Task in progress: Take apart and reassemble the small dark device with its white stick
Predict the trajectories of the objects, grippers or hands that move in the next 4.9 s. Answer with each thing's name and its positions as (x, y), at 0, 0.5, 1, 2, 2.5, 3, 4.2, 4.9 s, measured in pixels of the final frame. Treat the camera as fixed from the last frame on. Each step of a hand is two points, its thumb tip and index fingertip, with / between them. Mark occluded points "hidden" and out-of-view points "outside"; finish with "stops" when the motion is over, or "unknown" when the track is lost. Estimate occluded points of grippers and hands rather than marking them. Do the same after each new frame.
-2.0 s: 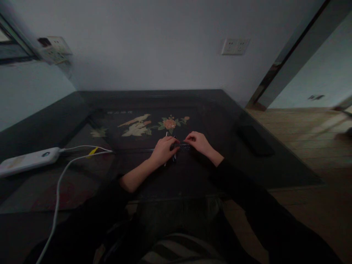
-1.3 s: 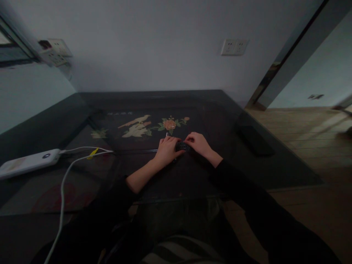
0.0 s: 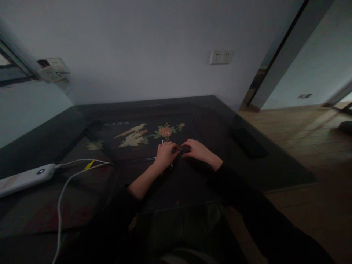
right hand: (182, 157)/(181, 149) (182, 156)/(181, 148) (182, 156)/(181, 148) (182, 156)/(181, 148) (181, 157)/(181, 148) (181, 157)/(181, 148) (182, 156)/(181, 148) (180, 146)/(181, 145)

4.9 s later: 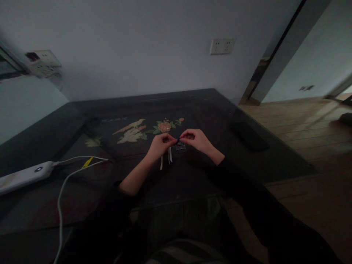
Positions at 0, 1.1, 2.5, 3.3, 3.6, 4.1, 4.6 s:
black and silver razor handle: (170, 154) (170, 154) (168, 157) (177, 128) (187, 131) (181, 134) (182, 135)
dark razor cartridge with green strip: (178, 140) (179, 136) (170, 130) (170, 128) (172, 130) (174, 131) (174, 132)
left hand: (177, 140)/(175, 142) (177, 137)/(177, 131) (174, 137)/(170, 127) (173, 135)/(170, 124) (175, 136)/(173, 126) stops
right hand: (180, 140)/(180, 140) (180, 139)/(181, 138) (169, 149)/(167, 146) (179, 132)/(180, 127) (188, 131)/(186, 130) (183, 136)/(181, 135) (183, 137)/(181, 136)

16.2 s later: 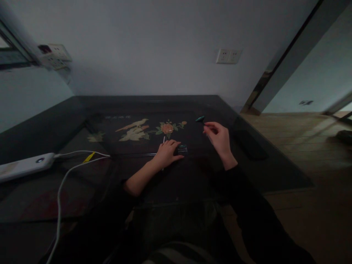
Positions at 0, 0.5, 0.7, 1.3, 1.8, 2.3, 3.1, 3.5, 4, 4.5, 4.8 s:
black and silver razor handle: (207, 125) (196, 150) (193, 154) (192, 156) (193, 159) stops
dark razor cartridge with green strip: (200, 119) (190, 140) (189, 142) (187, 144) hidden hidden hidden hidden hidden hidden hidden
left hand: (182, 157)/(182, 144) (182, 156)/(180, 144) (182, 155)/(180, 146) (180, 157)/(179, 147) (180, 158)/(179, 148) (180, 157)/(179, 148) (180, 158)/(178, 148) (180, 158)/(179, 148) (179, 142)/(179, 142) (182, 139)/(186, 150) (185, 145)/(185, 149)
right hand: (204, 127)/(203, 126) (193, 146)/(193, 143) (191, 148)/(192, 147) (189, 147)/(189, 147) (185, 146)/(183, 147) (185, 147)/(183, 149) (181, 149)/(182, 149) (181, 149)/(182, 149) (182, 144)/(183, 145) stops

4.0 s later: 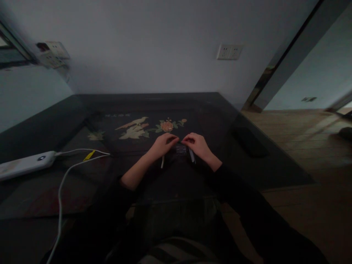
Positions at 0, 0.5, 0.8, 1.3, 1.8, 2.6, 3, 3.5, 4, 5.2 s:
left hand: (179, 140)/(179, 140) (182, 137)/(186, 147) (184, 142)/(185, 147) (184, 148)/(179, 143) (183, 148)/(179, 142) (180, 146)/(181, 145) (180, 144)/(179, 145) (180, 145)/(179, 145) (180, 147)/(179, 148) (176, 146)/(176, 146)

